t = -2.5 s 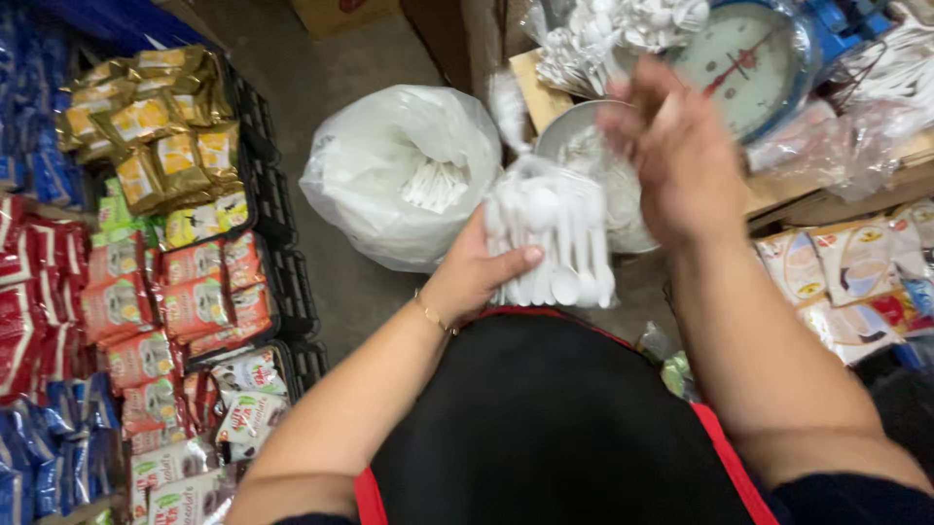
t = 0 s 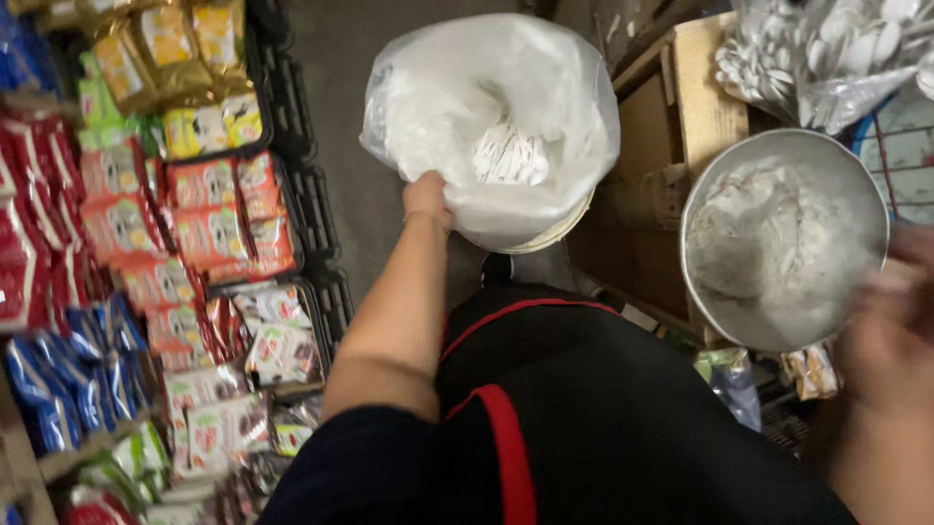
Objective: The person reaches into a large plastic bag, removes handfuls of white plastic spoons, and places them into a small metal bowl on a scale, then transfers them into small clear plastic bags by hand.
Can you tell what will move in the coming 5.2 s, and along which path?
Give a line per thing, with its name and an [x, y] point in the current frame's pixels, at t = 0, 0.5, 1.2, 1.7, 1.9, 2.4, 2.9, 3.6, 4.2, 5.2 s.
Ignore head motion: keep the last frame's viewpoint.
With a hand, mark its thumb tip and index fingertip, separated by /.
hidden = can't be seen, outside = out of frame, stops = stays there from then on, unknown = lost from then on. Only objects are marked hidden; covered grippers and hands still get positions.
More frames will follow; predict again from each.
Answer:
large translucent plastic bag: [493, 128] [530, 155] [516, 109] [505, 148] [485, 118] [543, 83] [635, 61] [595, 116] [560, 135] [654, 153]
handful of white spoons: hidden hidden hidden hidden hidden [618, 180] [880, 173] [824, 257] [891, 241] hidden
handful of white spoons: hidden hidden hidden hidden hidden hidden hidden hidden [657, 246] [873, 243]
left hand: [440, 179]/[437, 176] [450, 194]/[476, 161] [444, 164]/[475, 104] [446, 237]/[489, 155] [445, 249]/[480, 144] [467, 124]/[501, 13] [620, 95]/outside [590, 251]/[583, 99] [529, 300]/[550, 212] [662, 228]/[670, 225]
right hand: [850, 270]/[868, 246] [516, 213]/[502, 202] [485, 193]/[470, 133] [486, 257]/[469, 171] [470, 216]/[461, 145] [604, 214]/[602, 167] [856, 200]/[865, 148] [824, 247]/[817, 209] [667, 214]/[643, 198] [896, 276]/[904, 241]

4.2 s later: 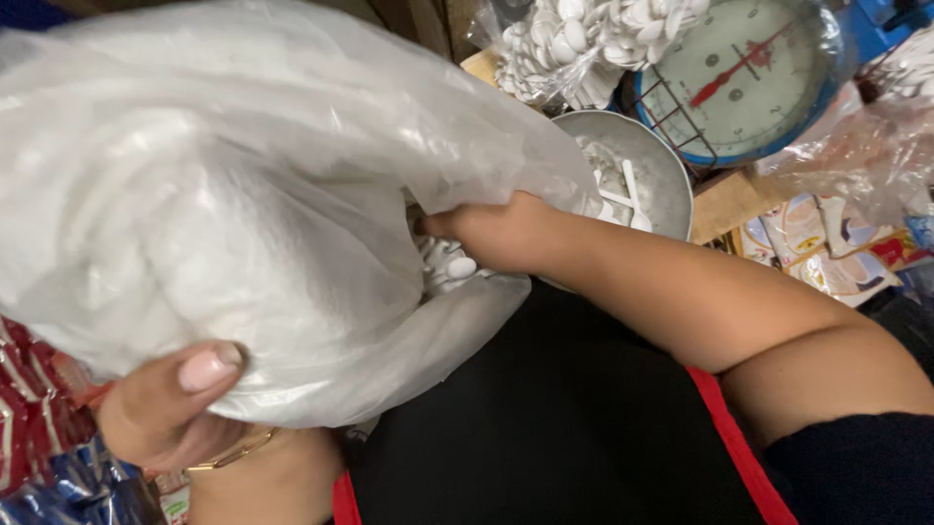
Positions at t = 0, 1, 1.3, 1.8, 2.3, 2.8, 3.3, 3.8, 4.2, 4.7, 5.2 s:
large translucent plastic bag: [270, 204] [391, 190] [425, 171] [379, 192] [351, 172] [363, 186] [338, 231] [270, 218] [170, 211] [253, 197] [368, 163]
metal bowl: [620, 178] [620, 178] [620, 178] [620, 178] [620, 178] [620, 178] [620, 178] [604, 199] [762, 171] outside outside
handful of white spoons: [447, 260] [659, 192] [628, 200] hidden hidden hidden hidden hidden hidden hidden hidden
handful of white spoons: hidden hidden hidden hidden [502, 209] [613, 201] hidden hidden hidden hidden hidden
left hand: [225, 356]/[277, 269] [260, 265]/[270, 261] [359, 258]/[330, 241] [388, 356]/[401, 279] [334, 302]/[334, 296] [257, 296]/[262, 289] [239, 328]/[232, 301] [234, 294]/[240, 251] [230, 242]/[252, 193] [274, 228]/[323, 182] [264, 259]/[349, 275]
right hand: [435, 231]/[422, 223] [688, 214]/[682, 182] [634, 232]/[636, 209] [468, 212]/[451, 189] [552, 216]/[496, 176] [643, 225]/[633, 167] [701, 192]/[711, 185] [682, 219]/[674, 229] [913, 196]/[904, 189] outside [659, 201]/[643, 181]

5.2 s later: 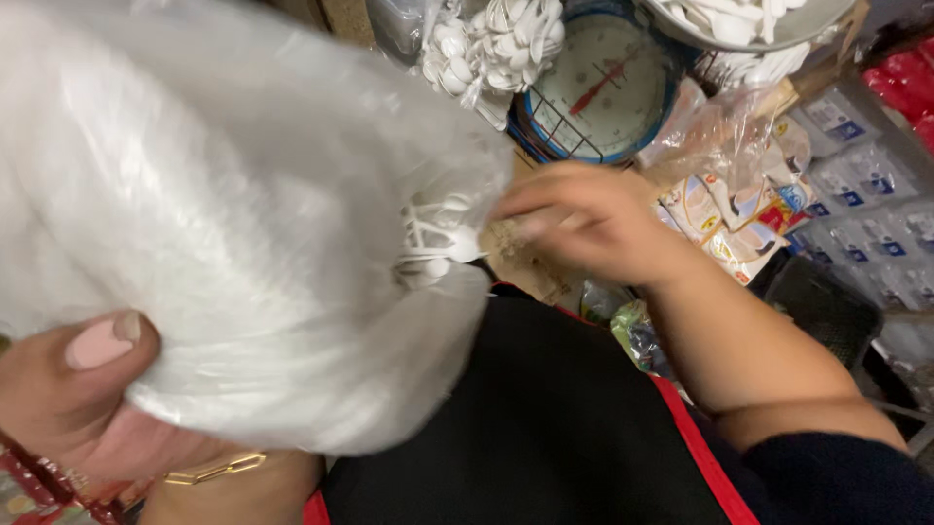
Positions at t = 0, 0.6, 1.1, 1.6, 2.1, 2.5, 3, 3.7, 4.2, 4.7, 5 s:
large translucent plastic bag: [248, 226] [406, 191] [438, 190] [435, 183] [421, 196] [417, 190] [424, 199] [433, 192] [422, 192] [399, 195] [409, 200]
handful of white spoons: hidden hidden hidden hidden hidden hidden [499, 235] [528, 204] [525, 210] [533, 182] outside
left hand: [141, 335]/[238, 337] [283, 308]/[303, 220] [353, 306]/[357, 220] [365, 304]/[363, 229] [346, 303]/[347, 234] [351, 304]/[358, 238] [358, 297]/[364, 229] [347, 261]/[359, 207] [316, 227]/[325, 170] [301, 212]/[316, 165] [308, 245]/[314, 189]
right hand: [532, 230]/[516, 214] [561, 182]/[539, 159] [546, 238]/[538, 220] [504, 223]/[482, 203] [538, 216]/[514, 202] [500, 209]/[468, 183] [529, 248]/[486, 204] [539, 223]/[546, 191] [536, 239]/[516, 204] [524, 220]/[500, 178] outside

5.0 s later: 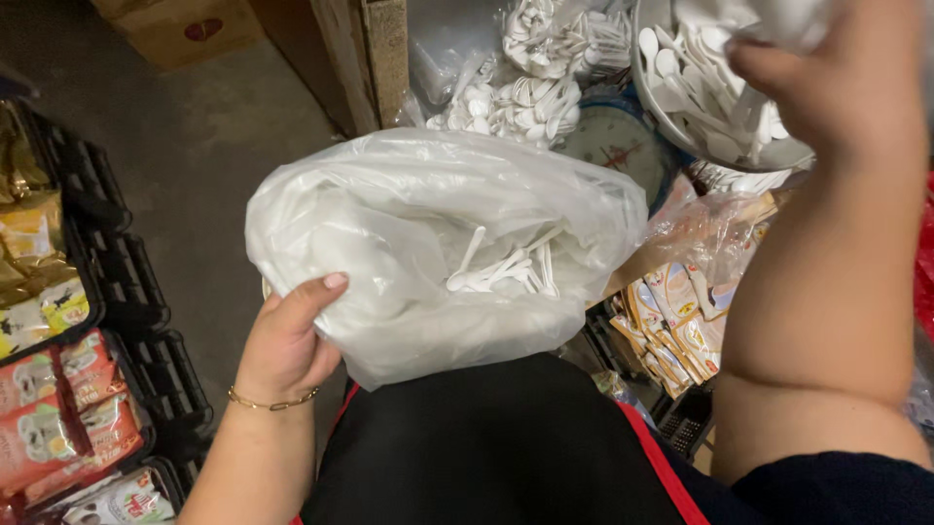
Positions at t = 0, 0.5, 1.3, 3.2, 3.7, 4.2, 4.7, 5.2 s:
large translucent plastic bag: [438, 248] [456, 253] [466, 251] [455, 260] [432, 262] [432, 238] [464, 247] [478, 256]
left hand: [337, 280]/[348, 224] [365, 302]/[375, 245] [389, 344]/[399, 281] [383, 345]/[400, 284] [356, 327]/[356, 272] [359, 310]/[354, 259] [384, 338]/[382, 283] [412, 364]/[410, 303]
right hand: [734, 53]/[782, 2] [524, 288]/[535, 272] [506, 296]/[479, 258] [682, 212]/[675, 200] unknown

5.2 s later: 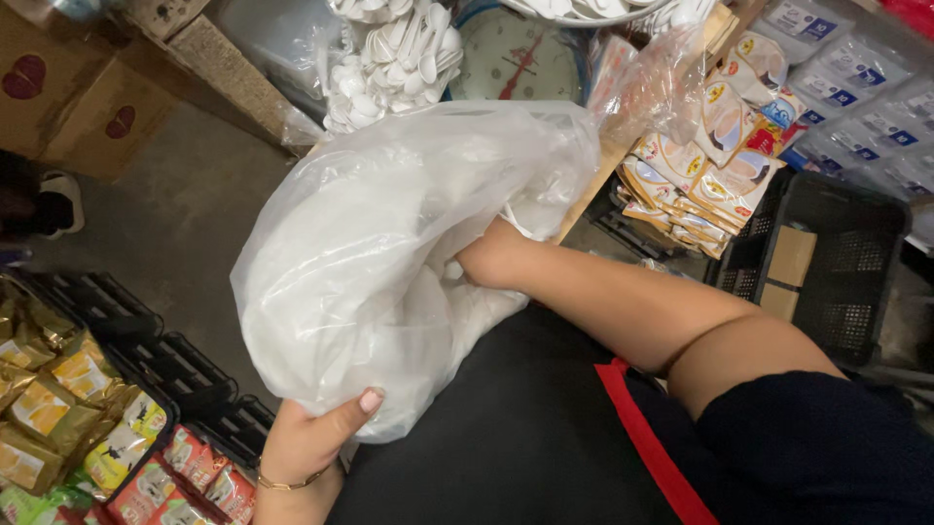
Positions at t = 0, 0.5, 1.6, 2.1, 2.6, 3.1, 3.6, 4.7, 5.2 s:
large translucent plastic bag: [401, 262] [416, 256] [391, 282] [391, 280] [355, 284] [409, 254] [350, 278] [218, 355] [258, 347]
left hand: [376, 400]/[359, 337] [393, 394]/[385, 330] [368, 404]/[360, 328] [349, 387]/[341, 324] [234, 381]/[228, 323] [257, 377]/[250, 341] [253, 402]/[245, 367] [184, 431]/[160, 425] [246, 414]/[238, 401]
right hand: [466, 280]/[428, 239] [483, 224]/[469, 189] [456, 233]/[436, 210] [465, 261]/[444, 241] [530, 251]/[505, 224] unknown

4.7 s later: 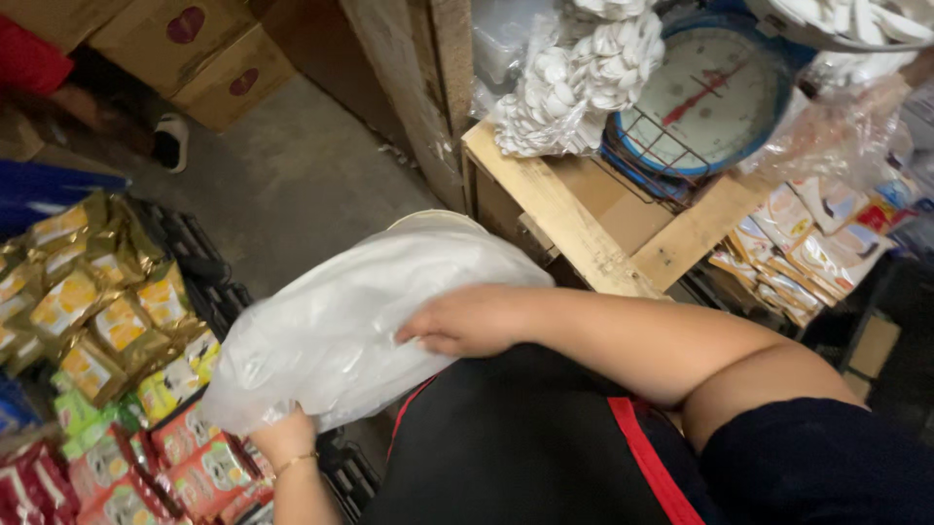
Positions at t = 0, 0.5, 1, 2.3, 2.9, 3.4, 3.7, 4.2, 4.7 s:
large translucent plastic bag: [365, 321] [397, 321] [411, 308] outside stops
small empty clear bag: hidden hidden hidden [769, 152] [767, 159] [838, 130] [930, 101] [881, 128] [920, 183]
left hand: [295, 394]/[271, 384] [351, 389]/[337, 375] [339, 354]/[280, 369] [833, 221]/[850, 196] [797, 220]/[818, 147] [767, 224]/[749, 172] [786, 208]/[773, 149] [853, 184]/[837, 90] [851, 166]/[844, 162]
right hand: [434, 344]/[409, 329] [726, 163]/[715, 159] [754, 171]/[748, 162] [748, 160]/[756, 141] [758, 182]/[753, 161] [864, 164]/[863, 154] outside outside outside

